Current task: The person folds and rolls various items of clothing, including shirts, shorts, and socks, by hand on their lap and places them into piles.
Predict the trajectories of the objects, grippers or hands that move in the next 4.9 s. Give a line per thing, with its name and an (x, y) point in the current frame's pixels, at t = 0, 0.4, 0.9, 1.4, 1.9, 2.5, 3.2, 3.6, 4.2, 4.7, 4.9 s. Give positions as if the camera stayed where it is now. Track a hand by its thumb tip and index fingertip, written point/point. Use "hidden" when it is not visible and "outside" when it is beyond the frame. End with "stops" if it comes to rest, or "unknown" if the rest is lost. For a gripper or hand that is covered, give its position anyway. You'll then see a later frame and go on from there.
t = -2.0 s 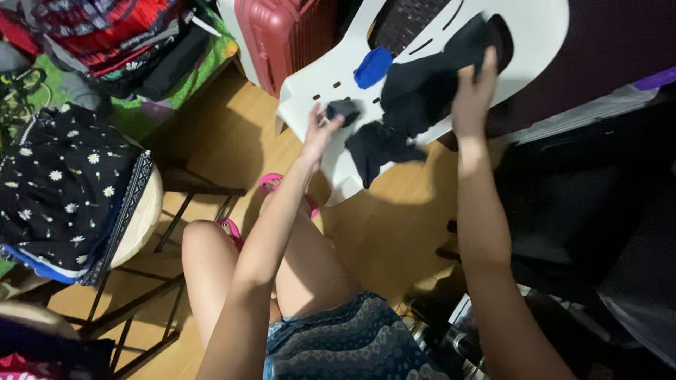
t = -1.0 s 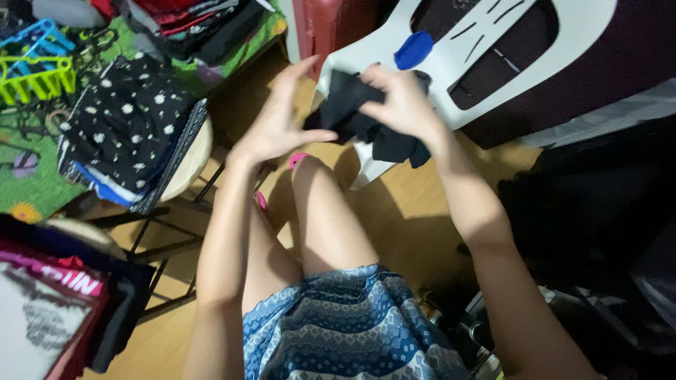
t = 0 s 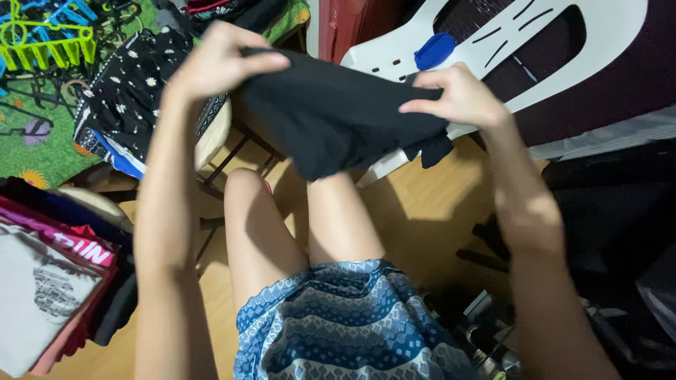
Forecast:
black boxer shorts: (338, 114) (337, 91) (325, 94) (338, 119) (332, 177) (330, 159) (328, 147) (338, 166) (335, 159) (328, 149) (340, 151)
left hand: (280, 69)/(276, 62) (240, 51)/(239, 49) (243, 87)/(242, 79) (232, 132)/(231, 124) (265, 188)/(265, 183) (318, 191)/(320, 179) (312, 169)/(316, 152) (311, 179)/(320, 166) (316, 157)/(319, 147) (313, 161)/(311, 144) (312, 158)/(308, 142)
right hand: (410, 103)/(421, 91) (431, 84)/(440, 71) (445, 63)/(449, 44) (441, 130)/(442, 109) (407, 192)/(406, 194) (364, 182)/(357, 174) (350, 165)/(345, 152) (359, 168)/(353, 161) (348, 155)/(347, 149) (340, 157)/(343, 145) (345, 140)/(350, 146)

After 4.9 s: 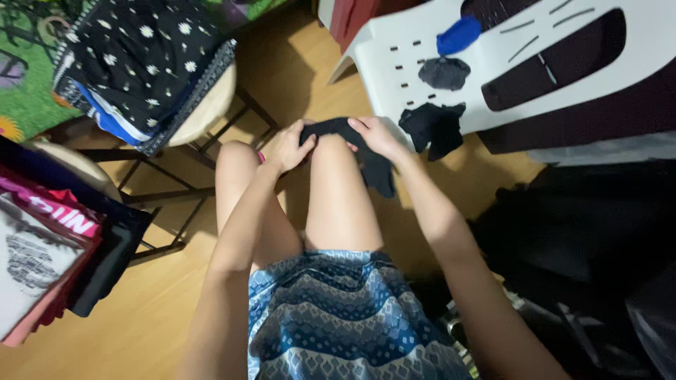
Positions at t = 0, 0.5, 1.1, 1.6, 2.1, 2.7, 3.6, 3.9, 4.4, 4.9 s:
black boxer shorts: (343, 132) (338, 140) (344, 145) (364, 128) (364, 131) (356, 133) (354, 141) (358, 141) (352, 105) (361, 134)
left hand: (313, 137)/(310, 118) (309, 114)/(311, 117) (338, 120)/(332, 106) (362, 140)/(346, 103) (352, 123)/(349, 112) (339, 109)/(341, 105) (349, 125)/(353, 109) (347, 124)/(343, 119) (337, 103)/(331, 99) (367, 162)/(351, 144)
right hand: (349, 121)/(353, 128) (342, 138)/(343, 130) (354, 159)/(349, 130) (363, 137)/(379, 109) (376, 129)/(374, 113) (360, 136)/(363, 115) (356, 150)/(352, 133) (365, 140)/(361, 126) (351, 133)/(379, 97) (381, 123)/(364, 118)

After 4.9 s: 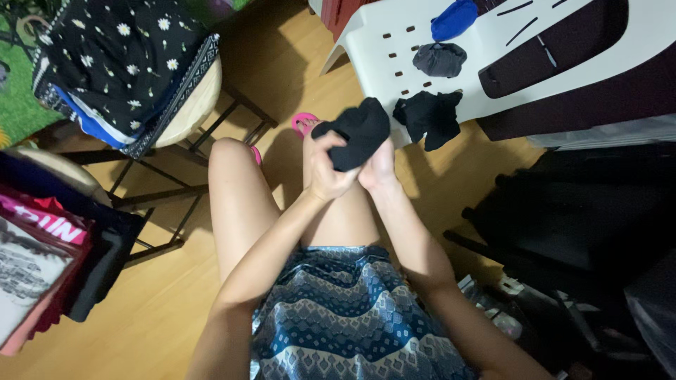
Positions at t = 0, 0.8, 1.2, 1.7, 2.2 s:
black boxer shorts: (355, 133) (376, 123) (342, 122) (355, 128) (368, 129)
left hand: (362, 161)/(344, 144) (337, 131)/(332, 122) (317, 114)/(334, 108) (345, 142)/(337, 143) (346, 133)/(325, 107)
right hand: (375, 120)/(358, 116) (393, 111)/(375, 110) (349, 126)/(360, 108) (382, 113)/(359, 103) (403, 110)/(390, 105)

